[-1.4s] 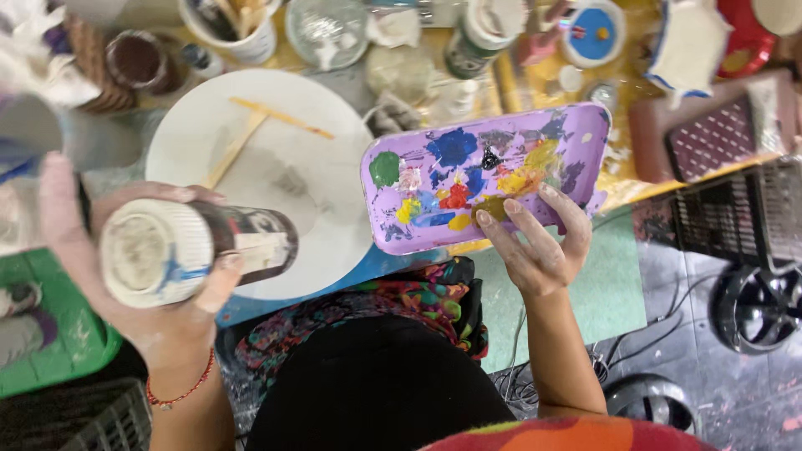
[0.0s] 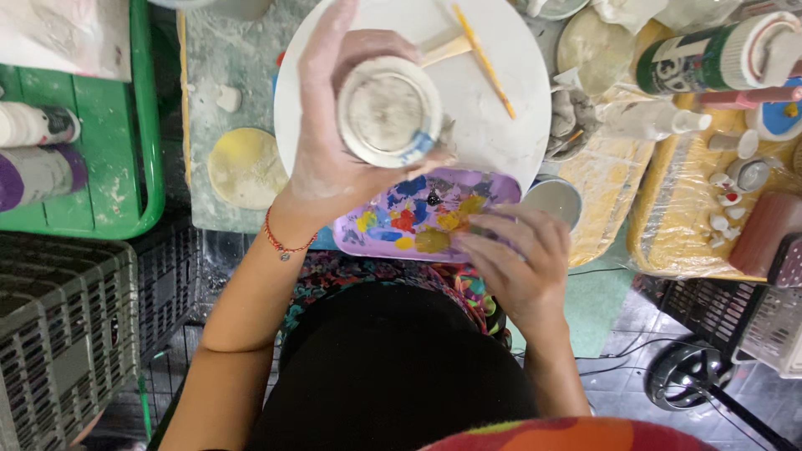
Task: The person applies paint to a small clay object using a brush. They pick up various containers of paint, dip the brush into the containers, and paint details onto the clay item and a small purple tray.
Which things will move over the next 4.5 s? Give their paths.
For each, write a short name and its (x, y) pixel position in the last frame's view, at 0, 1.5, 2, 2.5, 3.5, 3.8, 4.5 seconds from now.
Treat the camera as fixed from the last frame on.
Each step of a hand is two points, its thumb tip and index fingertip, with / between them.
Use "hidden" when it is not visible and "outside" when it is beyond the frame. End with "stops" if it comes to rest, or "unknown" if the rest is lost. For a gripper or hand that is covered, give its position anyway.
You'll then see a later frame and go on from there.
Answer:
left hand: (457, 159)/outside (370, 172)/(322, 123) (366, 167)/(336, 124) (370, 169)/(341, 126) (370, 168)/(342, 122) (367, 170)/(337, 124) (367, 174)/(335, 122)
right hand: (462, 245)/(467, 236) (472, 230)/(487, 216) (454, 240)/(466, 225) (452, 245)/(453, 231) (406, 228)/(410, 220) (406, 231)/(407, 223) (433, 227)/(441, 219)

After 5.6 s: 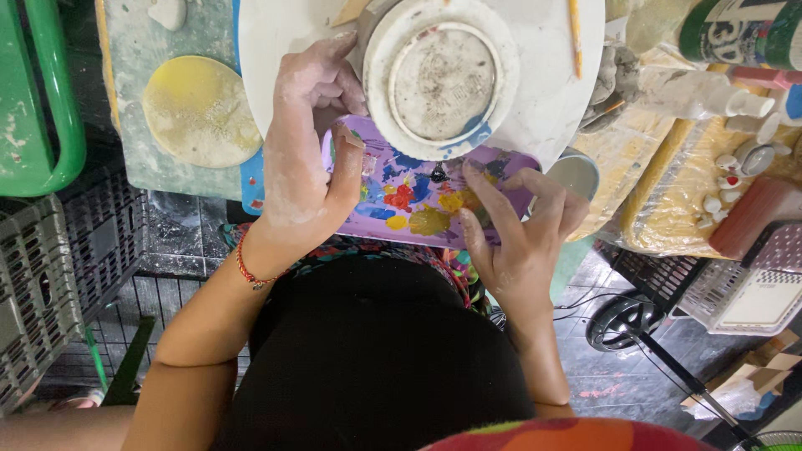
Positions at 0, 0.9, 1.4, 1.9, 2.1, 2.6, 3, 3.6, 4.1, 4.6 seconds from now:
left hand: (356, 125)/(337, 51) (344, 131)/(332, 49) (347, 130)/(333, 49) (350, 131)/(332, 47) (350, 130)/(332, 45) (343, 132)/(331, 52) (340, 131)/(331, 50) (337, 129)/(331, 50) (334, 126)/(327, 50) (318, 122)/(308, 30)
right hand: (461, 213)/(471, 174) (454, 208)/(452, 173) (458, 209)/(455, 176) (456, 216)/(458, 179) (449, 220)/(447, 186) (552, 232)/(521, 210) (527, 246)/(497, 205) (441, 230)/(441, 192) (441, 228)/(446, 185) (655, 40)/outside

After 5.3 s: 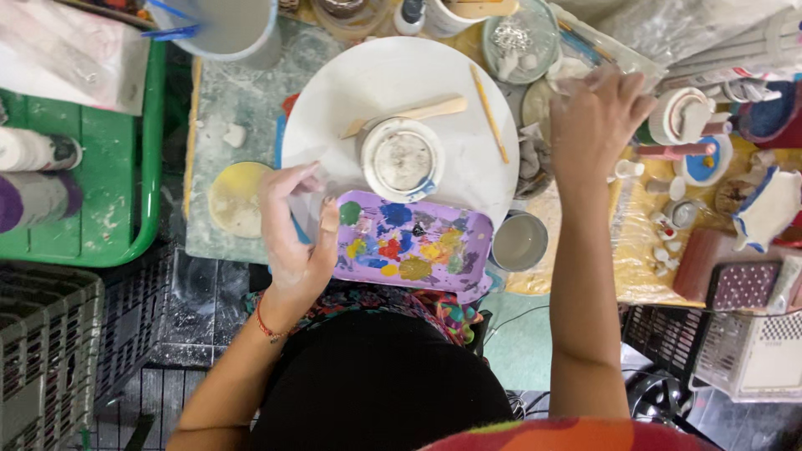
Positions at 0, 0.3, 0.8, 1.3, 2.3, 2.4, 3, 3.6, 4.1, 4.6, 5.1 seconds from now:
paint-stained white tissue: (566, 71) (570, 71) (595, 125) (423, 226) (470, 265) (462, 264) (422, 233) (428, 237) (422, 229) (423, 248) (441, 245)
left hand: (334, 199)/(311, 166) (360, 225)/(351, 206) (408, 262)/(395, 230) (413, 297)/(396, 241) (418, 295)/(394, 238) stops
right hand: (558, 106)/(565, 96) (555, 101)/(569, 93) (570, 171)/(587, 171) (429, 261)/(417, 232) (487, 242)/(476, 232) (479, 245)/(473, 231) (433, 256)/(422, 231) (436, 258)/(430, 237) (427, 252)/(421, 229) (429, 264)/(419, 248) (427, 238)/(423, 226)

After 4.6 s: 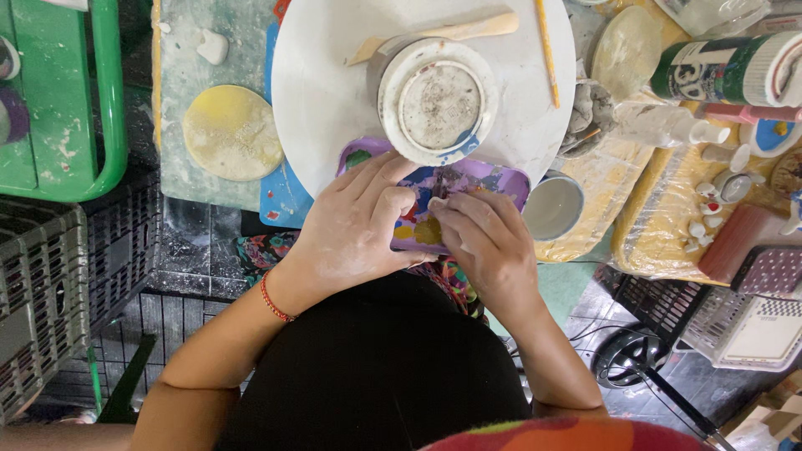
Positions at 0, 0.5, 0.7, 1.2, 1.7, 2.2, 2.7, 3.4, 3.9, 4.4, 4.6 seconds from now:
paint-stained white tissue: (439, 204) (462, 202) (447, 181) (511, 239) (651, 106) (702, 9) stops
left hand: (434, 254)/(405, 198) (432, 259)/(406, 198) (435, 255)/(407, 195) (432, 257)/(409, 195) (435, 251)/(409, 188) (435, 271)/(402, 202) (368, 191)/(353, 171) (371, 187)/(347, 155) (367, 183)/(338, 143) (367, 168)/(338, 124) (361, 164)/(330, 121)
right hand: (444, 223)/(436, 204) (446, 193)/(443, 179) (442, 205)/(437, 186) (515, 217)/(509, 208) (698, 100)/(719, 64) (667, 51)/(710, 30) (549, 188)/(579, 152) (547, 203)/(567, 165) (556, 188)/(563, 155) (639, 193)/(695, 187) (657, 157)/(766, 174)

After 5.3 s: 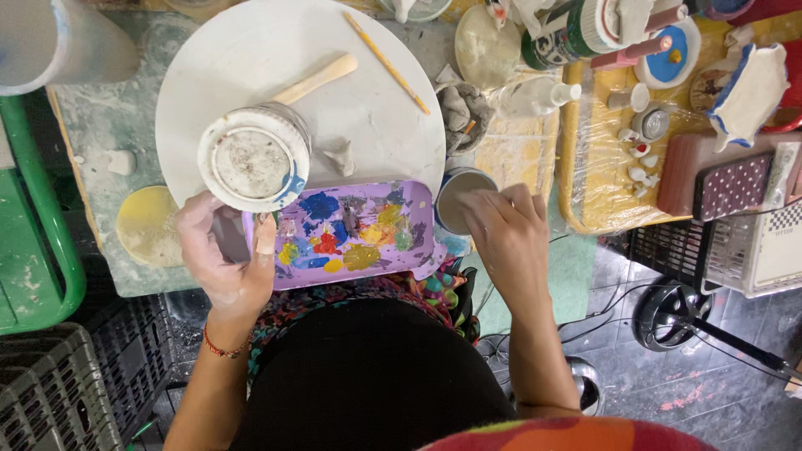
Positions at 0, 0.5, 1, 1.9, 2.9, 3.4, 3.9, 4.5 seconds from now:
right hand: (465, 214)/(466, 202) (480, 200)/(483, 189) (498, 197)/(503, 184) (497, 193)/(503, 175) (493, 191)/(501, 171) (462, 201)/(463, 193) (481, 200)/(484, 186) (487, 193)/(482, 188)

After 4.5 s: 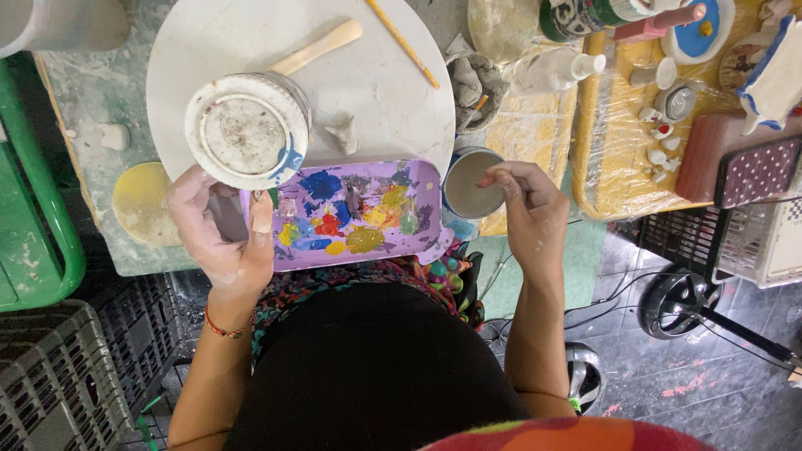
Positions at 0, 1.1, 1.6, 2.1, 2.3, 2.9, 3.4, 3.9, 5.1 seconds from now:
left hand: (266, 195)/(214, 168) (266, 195)/(216, 169) (265, 195)/(216, 169) (304, 253)/(221, 194) (323, 285)/(243, 214) (327, 272)/(271, 202) (320, 272)/(254, 207) (111, 286)/(13, 226) (272, 190)/(133, 114)
right hand: (499, 176)/(495, 171) (468, 183)/(477, 176) (483, 185)/(485, 173) (488, 184)/(487, 185) (478, 186)/(488, 186) outside outside outside outside

